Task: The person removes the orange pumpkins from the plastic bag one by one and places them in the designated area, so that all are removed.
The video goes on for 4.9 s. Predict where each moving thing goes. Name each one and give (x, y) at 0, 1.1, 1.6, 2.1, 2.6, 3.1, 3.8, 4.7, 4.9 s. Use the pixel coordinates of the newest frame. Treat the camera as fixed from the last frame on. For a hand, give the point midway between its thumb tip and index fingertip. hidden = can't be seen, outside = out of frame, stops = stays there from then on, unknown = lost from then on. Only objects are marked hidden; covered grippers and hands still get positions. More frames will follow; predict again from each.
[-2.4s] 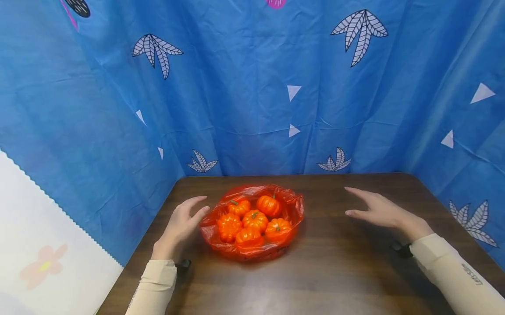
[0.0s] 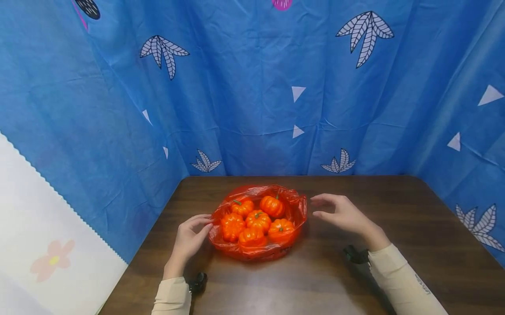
right hand: (312, 209) (290, 211) (287, 215) (286, 218) (288, 223) (287, 230) (285, 234) stops

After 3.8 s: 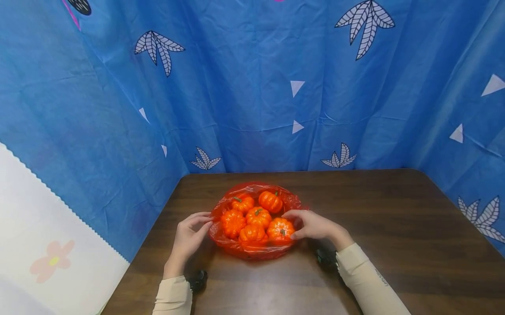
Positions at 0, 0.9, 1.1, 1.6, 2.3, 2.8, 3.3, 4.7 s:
small orange pumpkin: (280, 230) (279, 230) (279, 230) (279, 230) (280, 226) (281, 221) (284, 215) (312, 195)
right hand: (286, 230) (285, 232) (285, 232) (285, 232) (286, 228) (286, 222) (290, 215) (320, 195)

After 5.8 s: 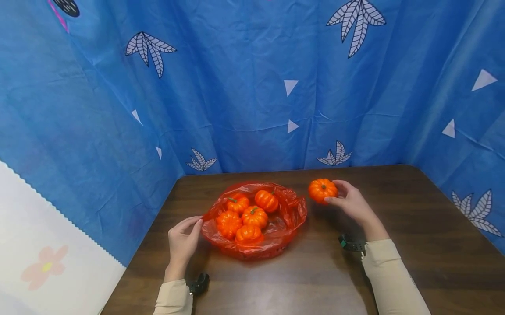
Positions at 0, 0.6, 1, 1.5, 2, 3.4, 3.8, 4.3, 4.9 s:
small orange pumpkin: (323, 192) (326, 195) (326, 196) (327, 199) stops
right hand: (329, 190) (332, 193) (333, 195) (333, 197) (334, 198) (341, 195) (338, 192) (329, 191) (321, 194)

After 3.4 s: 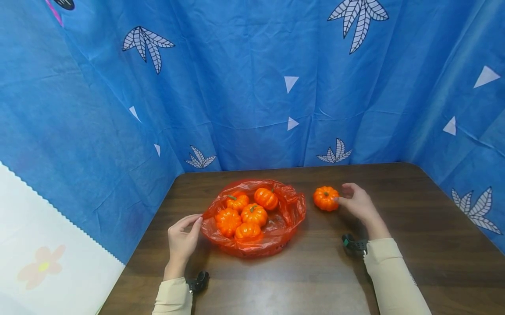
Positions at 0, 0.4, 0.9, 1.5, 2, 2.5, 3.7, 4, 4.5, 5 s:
right hand: (341, 193) (338, 190) (329, 188) (321, 191) (309, 193) (298, 199) (272, 208) (264, 212) (255, 219) (251, 225)

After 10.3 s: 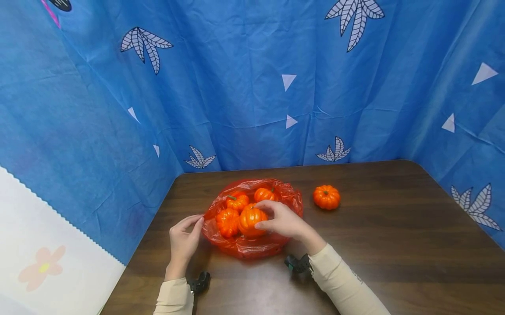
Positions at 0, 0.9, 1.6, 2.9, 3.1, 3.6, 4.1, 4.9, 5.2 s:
small orange pumpkin: (253, 222) (258, 214) (270, 204) (293, 190) (298, 189) (308, 184) (321, 180) (336, 178) (343, 178)
right hand: (253, 218) (262, 208) (273, 201) (298, 188) (302, 187) (315, 183) (329, 180) (344, 177) (350, 178)

